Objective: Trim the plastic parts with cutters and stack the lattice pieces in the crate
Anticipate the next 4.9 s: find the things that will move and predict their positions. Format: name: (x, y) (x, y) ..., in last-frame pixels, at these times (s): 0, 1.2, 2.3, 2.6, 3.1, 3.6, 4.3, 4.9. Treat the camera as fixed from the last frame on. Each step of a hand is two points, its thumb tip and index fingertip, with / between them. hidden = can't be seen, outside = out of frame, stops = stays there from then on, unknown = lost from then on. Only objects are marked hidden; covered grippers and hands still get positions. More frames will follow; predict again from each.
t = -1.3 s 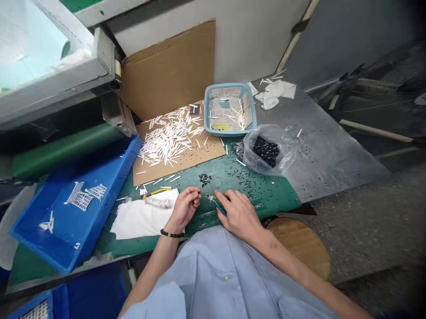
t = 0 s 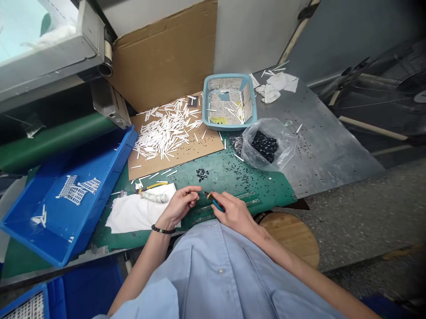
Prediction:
left hand: (198, 195)/(200, 192) (205, 186)/(196, 191) (201, 188)/(199, 190) (194, 170)/(195, 171) unknown
right hand: (215, 205)/(210, 195) (219, 205)/(216, 188) (221, 205)/(216, 192) (223, 205)/(220, 191) unknown

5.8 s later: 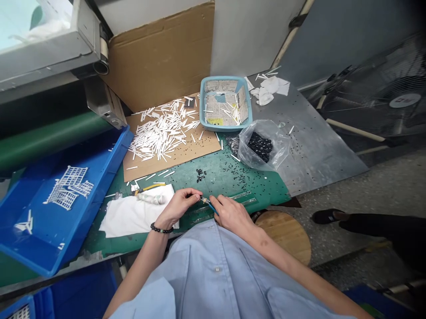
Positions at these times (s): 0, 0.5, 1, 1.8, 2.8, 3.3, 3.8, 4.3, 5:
blue-handled cutters: (210, 206) (217, 202) (218, 202) (212, 205) (214, 202) (215, 202) (223, 200) (223, 202) (215, 201)
left hand: (202, 196)/(203, 195) (192, 177)/(193, 183) (199, 184)/(200, 183) (198, 195)/(199, 193) (197, 183)/(199, 186) (204, 189)/(202, 194) (192, 180)/(193, 181) (198, 171)/(199, 170) (199, 185)/(199, 186)
right hand: (218, 210)/(211, 198) (218, 206)/(215, 193) (217, 204)/(215, 194) (214, 207)/(210, 193) (218, 205)/(213, 193) (217, 205)/(211, 195) (227, 204)/(223, 191) (226, 207)/(223, 193) (217, 204)/(213, 189)

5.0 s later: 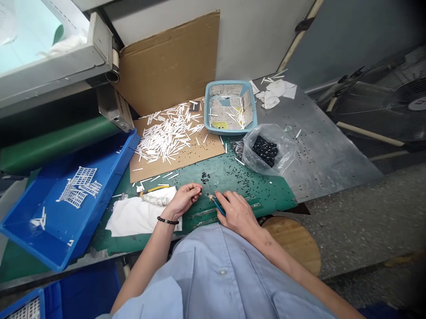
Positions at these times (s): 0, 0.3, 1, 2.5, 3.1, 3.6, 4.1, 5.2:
blue-handled cutters: (218, 205) (217, 205) (216, 207) (218, 209) (220, 205) (221, 204) (244, 209) (230, 204)
small black plastic part: (201, 192) (205, 194) (205, 197) (207, 199) hidden hidden hidden hidden
left hand: (202, 189)/(203, 189) (205, 192)/(206, 193) (205, 194)/(206, 197) (207, 197)/(207, 198) (203, 178)/(203, 180) (197, 175)/(199, 175) unknown
right hand: (220, 207)/(216, 193) (220, 209)/(215, 194) (220, 210)/(214, 197) (221, 211)/(214, 200) (221, 207)/(217, 195) (222, 207)/(217, 195) (244, 211)/(241, 197) (230, 207)/(227, 195)

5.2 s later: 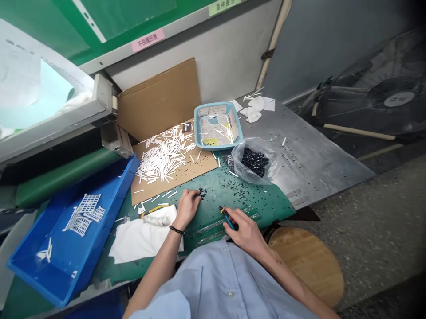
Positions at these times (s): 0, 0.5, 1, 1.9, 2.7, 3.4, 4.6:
blue-handled cutters: (228, 218) (222, 220) (211, 221) (210, 226) (218, 220) (218, 214) (218, 219)
small black plastic part: hidden hidden (187, 206) (198, 219) hidden hidden hidden
left hand: (200, 197)/(201, 194) (195, 202)/(195, 201) (187, 207)/(188, 204) (198, 220)/(200, 216) (198, 189)/(201, 186) (205, 205)/(206, 201) (208, 210)/(207, 207)
right hand: (228, 222)/(224, 209) (220, 224)/(216, 211) (211, 224)/(205, 211) (217, 229)/(206, 215) (219, 223)/(214, 210) (219, 218)/(216, 203) (221, 222)/(215, 210)

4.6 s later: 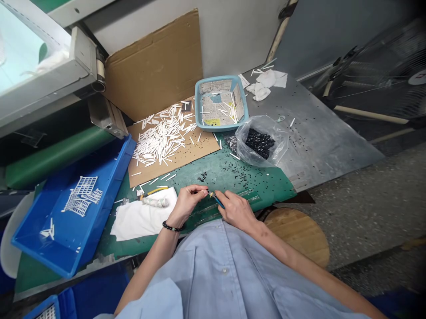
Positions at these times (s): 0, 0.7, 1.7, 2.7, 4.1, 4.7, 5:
blue-handled cutters: (218, 200) (225, 196) (214, 202) (217, 202) (217, 201) (216, 202) (219, 198)
left hand: (208, 192)/(207, 189) (200, 180)/(202, 180) (203, 192)/(202, 188) (197, 190)/(199, 190) (206, 189)/(200, 195) (208, 191)/(204, 196) (196, 183)/(197, 182)

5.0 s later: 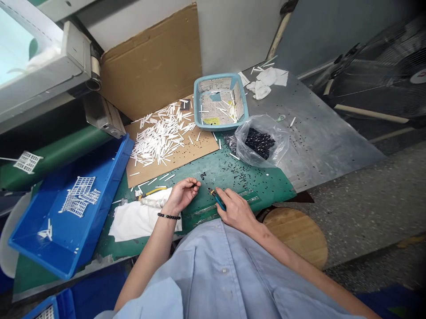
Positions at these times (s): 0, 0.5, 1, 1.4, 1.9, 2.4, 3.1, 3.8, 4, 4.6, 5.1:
blue-handled cutters: (218, 198) (219, 197) (219, 196) (216, 200) (214, 202) (213, 201) (223, 195) (223, 195) (223, 195) (223, 196) (227, 194)
small black plastic part: hidden (203, 174) (203, 186) (204, 190) (203, 194) (204, 196) hidden hidden hidden hidden hidden
left hand: (195, 184)/(196, 182) (204, 175)/(204, 176) (205, 184)/(203, 186) (204, 188)/(203, 191) (206, 191)/(202, 196) (204, 194)/(202, 197) (199, 173)/(198, 176) (197, 176)/(198, 177) (194, 173)/(194, 176) (190, 175)/(192, 174) (196, 177)/(198, 178)
right hand: (219, 203)/(216, 189) (220, 202)/(217, 187) (220, 200)/(218, 186) (218, 203)/(214, 188) (219, 207)/(212, 190) (219, 205)/(212, 194) (222, 198)/(222, 185) (222, 199)/(221, 186) (223, 199)/(222, 186) (222, 200)/(221, 186) (223, 198)/(223, 183)

